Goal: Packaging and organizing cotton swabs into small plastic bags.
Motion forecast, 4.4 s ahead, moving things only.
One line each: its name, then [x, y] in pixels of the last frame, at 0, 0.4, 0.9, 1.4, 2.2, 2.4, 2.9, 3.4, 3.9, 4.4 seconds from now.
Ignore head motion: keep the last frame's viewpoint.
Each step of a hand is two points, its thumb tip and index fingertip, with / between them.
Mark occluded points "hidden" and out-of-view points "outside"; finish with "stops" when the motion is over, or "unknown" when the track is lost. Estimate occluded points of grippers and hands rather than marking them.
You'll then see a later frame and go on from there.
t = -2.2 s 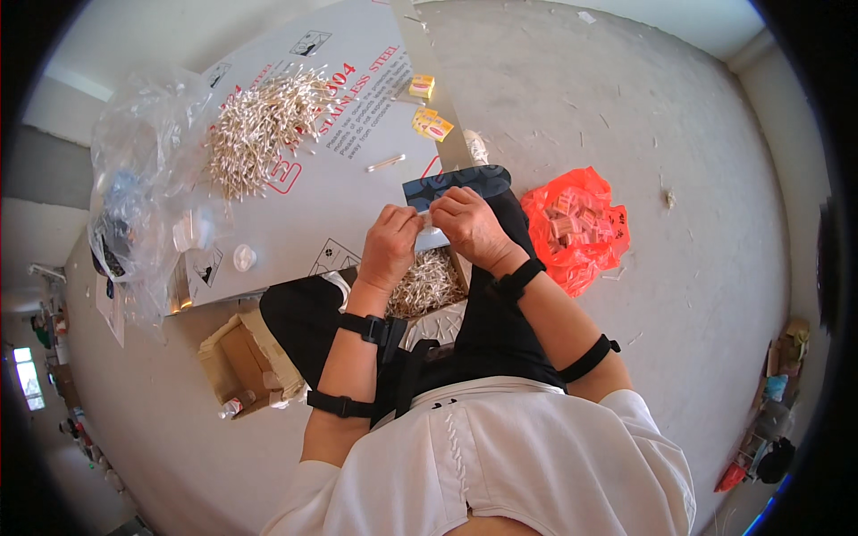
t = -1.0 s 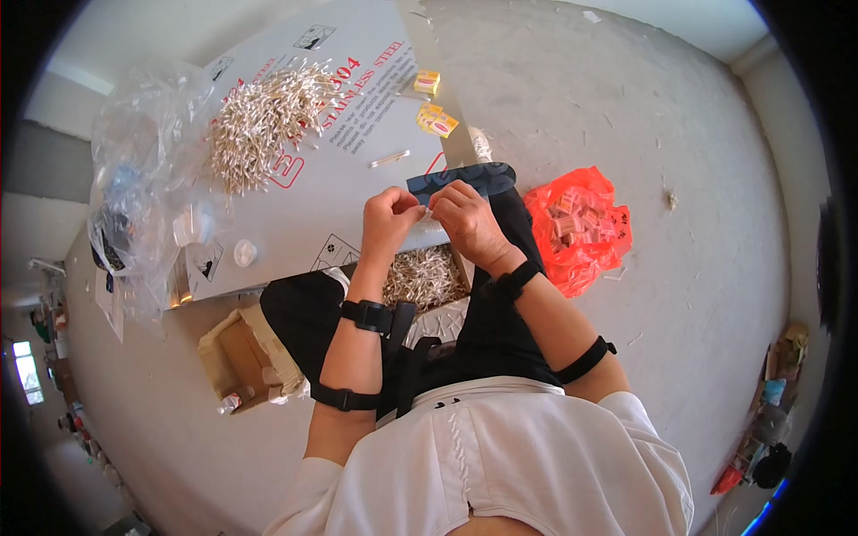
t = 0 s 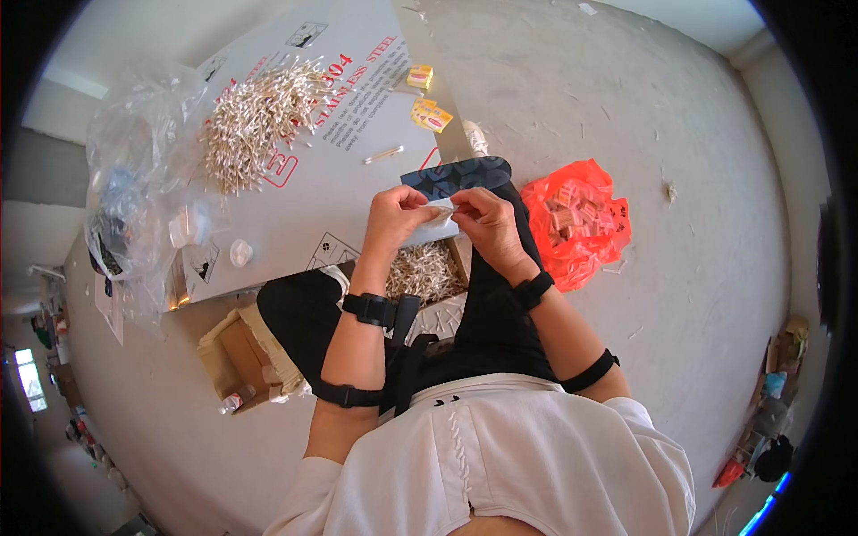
small clear plastic bag of cotton swabs: [438, 213] [440, 213] [439, 212] [430, 214] [424, 217] [425, 217] [426, 215] [428, 215] [430, 217] [430, 235]
left hand: [434, 213]/[425, 204] [446, 213]/[435, 205] [441, 211]/[432, 209] [416, 210]/[415, 213] [415, 214]/[413, 214] [415, 213]/[409, 213] [411, 210]/[406, 214] [409, 209]/[404, 214] [418, 227]/[418, 219] [417, 221]/[409, 218]
right hand: [454, 218]/[453, 202] [452, 213]/[453, 210] [451, 209]/[454, 207] [433, 212]/[439, 198] [418, 216]/[426, 206] [415, 219]/[424, 207] [423, 211]/[425, 207] [434, 221]/[431, 203] [450, 221]/[447, 214] [445, 215]/[450, 211]

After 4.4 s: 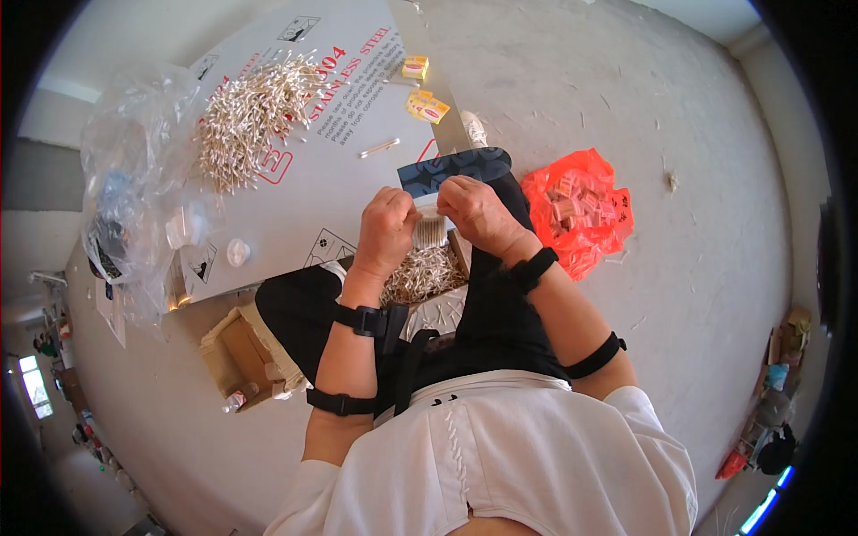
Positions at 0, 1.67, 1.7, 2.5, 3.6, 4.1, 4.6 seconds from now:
small clear plastic bag of cotton swabs: [429, 229] [416, 194] [417, 194] [411, 200] [412, 228] [379, 205] [410, 216]
left hand: [415, 216]/[408, 212] [425, 240]/[423, 196] [422, 239]/[421, 198] [400, 199]/[401, 195] [391, 203]/[390, 203] [349, 202]/[350, 199] [419, 237]/[400, 192]
right hand: [444, 209]/[449, 205] [442, 227]/[439, 219] [443, 225]/[439, 216] [413, 200]/[414, 194] [409, 201]/[409, 195] [458, 183]/[458, 166] [418, 233]/[402, 203]

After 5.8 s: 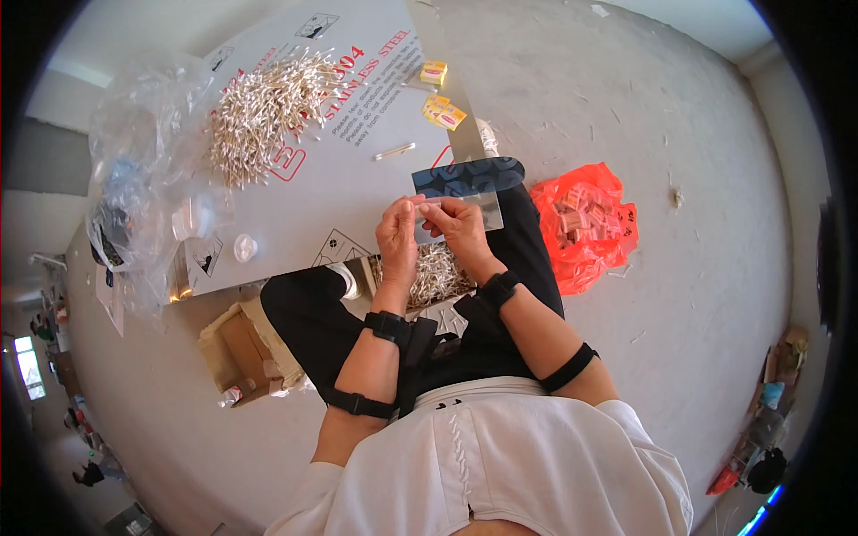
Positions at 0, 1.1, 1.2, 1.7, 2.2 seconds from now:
small clear plastic bag of cotton swabs: [422, 213] [417, 215] [414, 216] [412, 219] [420, 235]
left hand: [404, 202]/[419, 201] [426, 248]/[423, 213] [434, 254]/[430, 212] [387, 227]/[385, 215] [431, 248]/[427, 226]
right hand: [422, 205]/[416, 209] [436, 235]/[442, 231] [437, 233]/[445, 232] [426, 239]/[424, 249] [430, 261]/[426, 251]

